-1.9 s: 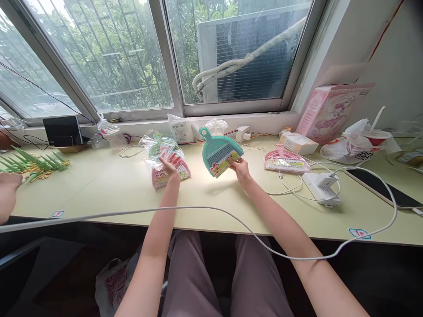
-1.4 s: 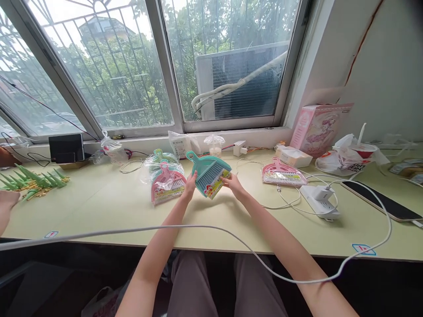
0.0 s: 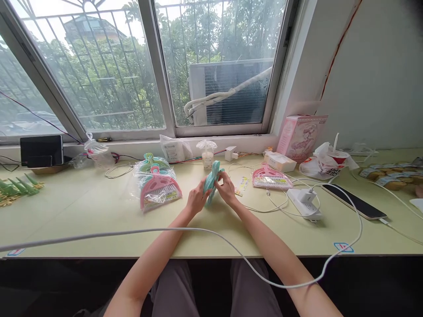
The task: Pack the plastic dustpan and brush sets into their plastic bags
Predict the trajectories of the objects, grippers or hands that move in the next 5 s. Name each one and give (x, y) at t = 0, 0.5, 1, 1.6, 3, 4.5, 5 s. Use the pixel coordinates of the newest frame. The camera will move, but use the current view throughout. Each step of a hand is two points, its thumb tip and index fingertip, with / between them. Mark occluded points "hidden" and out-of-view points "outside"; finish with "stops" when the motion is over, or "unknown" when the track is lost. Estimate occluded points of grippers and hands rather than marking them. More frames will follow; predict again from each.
teal plastic dustpan: (210, 182) (187, 170) (203, 194) (205, 195) (212, 189) (201, 180) (204, 179)
teal hand brush: (214, 180) (213, 184) (229, 186) (233, 193) (212, 188) (202, 181) (203, 178)
colorful paper label: (242, 186) (242, 186) (242, 186) (242, 186) (242, 186) (245, 180) (210, 184)
left hand: (211, 188)/(208, 177) (173, 172)/(176, 169) (196, 183)/(194, 188) (196, 186)/(195, 186) (205, 183)/(207, 180) (197, 181)/(193, 177) (201, 181)/(197, 178)
right hand: (214, 180)/(215, 179) (213, 179)/(213, 179) (227, 174)/(234, 181) (236, 182)/(234, 178) (216, 179)/(215, 174) (235, 183)/(232, 185) (196, 194)/(193, 196)

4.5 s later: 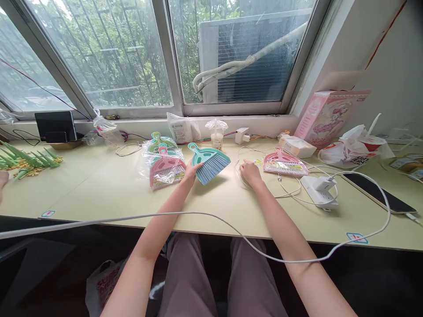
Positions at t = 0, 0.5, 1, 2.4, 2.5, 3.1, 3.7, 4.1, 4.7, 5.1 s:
teal plastic dustpan: (209, 162) (212, 160) (209, 158) (228, 160) (223, 167) (220, 172) (219, 161) (215, 164) (221, 157) (223, 156)
teal hand brush: (210, 163) (211, 160) (208, 158) (226, 159) (221, 166) (219, 170) (217, 158) (214, 161) (220, 154) (221, 154)
colorful paper label: (257, 164) (221, 165) (215, 166) (231, 168) (227, 173) (226, 176) (222, 170) (220, 172) (226, 167) (227, 163)
clear plastic bag: (160, 162) (160, 162) (160, 162) (172, 161) (175, 161) (178, 159) (197, 143) (196, 142) (213, 145) (216, 147)
left hand: (205, 162)/(201, 158) (209, 163)/(205, 160) (208, 165)/(199, 154) (188, 163)/(191, 163) (191, 161)/(189, 158) (193, 164)/(196, 165) (208, 162)/(202, 151) (189, 151)/(192, 150) (217, 167)/(217, 163) (221, 172)/(218, 163)
right hand: (245, 166)/(240, 168) (204, 175)/(201, 177) (231, 160)/(236, 155) (233, 163)/(236, 160) (229, 166)/(231, 163) (227, 170)/(229, 166) (224, 162)/(228, 161) (221, 163)/(225, 162) (230, 158)/(232, 159) (227, 161)/(232, 157)

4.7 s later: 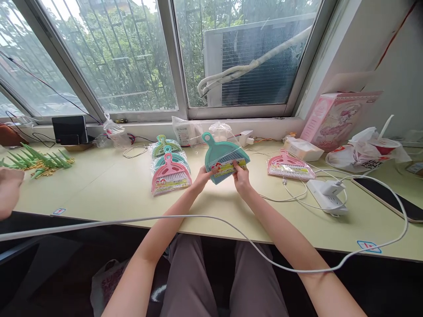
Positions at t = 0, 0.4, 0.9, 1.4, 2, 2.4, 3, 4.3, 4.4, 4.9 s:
teal plastic dustpan: (224, 158) (225, 157) (225, 161) (213, 171) (213, 169) (211, 167) (232, 150) (239, 150) stops
teal hand brush: (223, 155) (224, 155) (224, 158) (212, 168) (213, 167) (210, 165) (230, 147) (238, 148) stops
colorful paper label: (228, 167) (230, 164) (230, 167) (218, 174) (218, 173) (219, 170) (234, 157) (241, 159) stops
clear plastic bag: (215, 145) (218, 147) (217, 153) (209, 165) (210, 163) (208, 160) (232, 145) (238, 148) stops
left hand: (220, 167)/(219, 163) (224, 173)/(221, 163) (218, 165)/(210, 153) (214, 166)/(215, 166) (217, 163)/(218, 161) (218, 157)/(228, 149) (211, 144)/(196, 141) (239, 165)/(236, 158) stops
right hand: (232, 158)/(235, 159) (229, 162)/(235, 158) (228, 164)/(235, 161) (217, 174)/(220, 169) (217, 172)/(218, 171) (216, 172)/(219, 172) (236, 157)/(238, 153) (241, 157)/(246, 153) stops

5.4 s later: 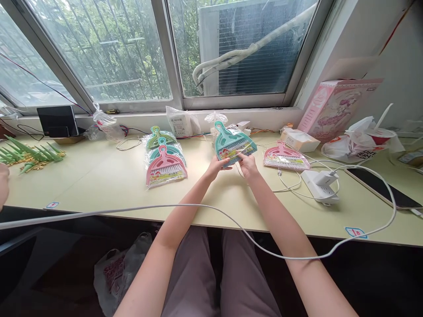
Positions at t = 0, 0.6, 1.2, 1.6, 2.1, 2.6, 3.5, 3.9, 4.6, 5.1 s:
teal plastic dustpan: (233, 145) (234, 146) (233, 147) (227, 145) (228, 145) (217, 145) (220, 156) (222, 157) (225, 155) (226, 157)
teal hand brush: (232, 144) (232, 144) (232, 145) (225, 143) (226, 143) (216, 143) (220, 154) (222, 155) (225, 153) (226, 155)
colorful paper label: (236, 151) (236, 153) (234, 154) (229, 152) (229, 151) (220, 149) (221, 157) (222, 159) (225, 157) (226, 160)
clear plastic bag: (232, 144) (232, 144) (232, 146) (226, 145) (227, 145) (217, 145) (220, 156) (222, 157) (225, 155) (226, 157)
left hand: (233, 158)/(231, 153) (233, 159)/(230, 154) (233, 160)/(231, 155) (224, 157)/(223, 153) (226, 158)/(224, 153) (214, 156)/(213, 149) (215, 160)/(206, 151) (209, 164)/(216, 152) (215, 159)/(219, 159) (217, 156)/(212, 150)
right hand: (236, 152)/(240, 148) (236, 153)/(241, 148) (236, 156)/(240, 154) (235, 152)/(235, 150) (237, 153)/(237, 152) (233, 157)/(234, 157) (239, 150)/(235, 153) (240, 151)/(239, 152) stops

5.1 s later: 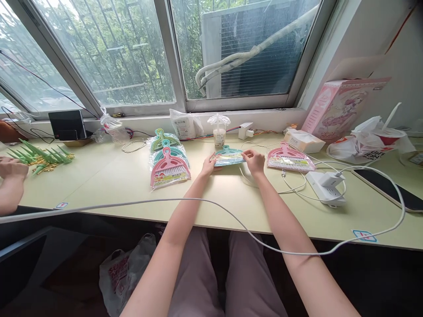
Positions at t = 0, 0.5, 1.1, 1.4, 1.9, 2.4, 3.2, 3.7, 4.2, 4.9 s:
teal plastic dustpan: (229, 158) (226, 157) (228, 152) (207, 155) (162, 169) (164, 156) (168, 165) stops
teal hand brush: (229, 156) (226, 155) (228, 149) (208, 152) (162, 165) (165, 153) (168, 163) stops
colorful paper label: (229, 160) (226, 160) (228, 156) (208, 162) (163, 177) (166, 163) (168, 170) stops
clear plastic bag: (229, 158) (226, 157) (228, 152) (207, 156) (161, 169) (164, 156) (168, 165) stops
pink plastic dustpan: (290, 158) (290, 158) (290, 158) (290, 158) (290, 158) (290, 158) (290, 158) (282, 150) (203, 150) (216, 154)
pink brush with white bristles: (289, 157) (289, 157) (289, 157) (289, 157) (289, 157) (289, 157) (289, 157) (280, 149) (202, 148) (214, 153)
colorful paper label: (292, 163) (292, 163) (292, 163) (292, 163) (292, 163) (292, 163) (292, 163) (251, 157) (210, 152) (220, 163)
clear plastic bag: (291, 159) (291, 159) (291, 159) (291, 159) (291, 159) (291, 159) (291, 159) (282, 150) (204, 152) (215, 157)
right hand: (241, 151)/(242, 155) (239, 159)/(243, 160) (241, 158)/(243, 156) (225, 163)/(224, 158) (183, 174)/(185, 167) (184, 162)/(186, 155) (262, 162)/(255, 148) (275, 152)/(269, 145) (209, 175)/(200, 171) (222, 158)/(228, 157)

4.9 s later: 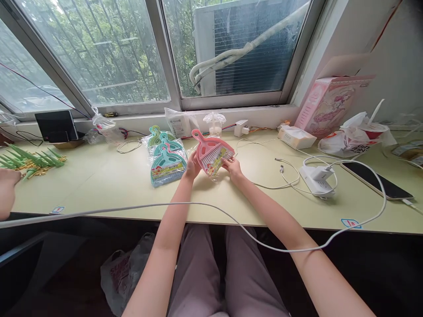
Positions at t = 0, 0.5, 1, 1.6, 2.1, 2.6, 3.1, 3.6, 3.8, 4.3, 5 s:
pink plastic dustpan: (213, 153) (213, 160) (244, 136) (213, 152) (216, 155) (220, 155) (217, 154) (206, 145) (217, 166) (216, 170) (211, 161)
pink brush with white bristles: (211, 152) (211, 159) (243, 134) (214, 151) (219, 153) (224, 152) (222, 153) (235, 145) (244, 162) (246, 168) (236, 165)
colorful paper label: (217, 162) (223, 162) (246, 146) (243, 153) (255, 160) (255, 160) (255, 160) hidden hidden hidden hidden
clear plastic bag: (212, 156) (177, 153) (164, 148) (176, 151) stops
left hand: (197, 150)/(206, 150) (172, 149)/(179, 143) (176, 148)/(159, 147) (199, 150)/(199, 144) (216, 157)/(212, 147) (217, 156)/(218, 145) (215, 155)/(216, 145) (188, 143)/(192, 139) (210, 154)/(215, 153) (204, 154)/(206, 153) (199, 151)/(200, 149)
right hand: (219, 157)/(225, 156) (222, 157)/(225, 153) (249, 144)/(250, 142) (243, 152)/(243, 147) (214, 157)/(217, 149) (223, 151)/(224, 150) (220, 152)/(221, 149) (236, 141)/(235, 144) (241, 152)/(243, 156) (250, 160)/(249, 159) (236, 153)/(237, 150)

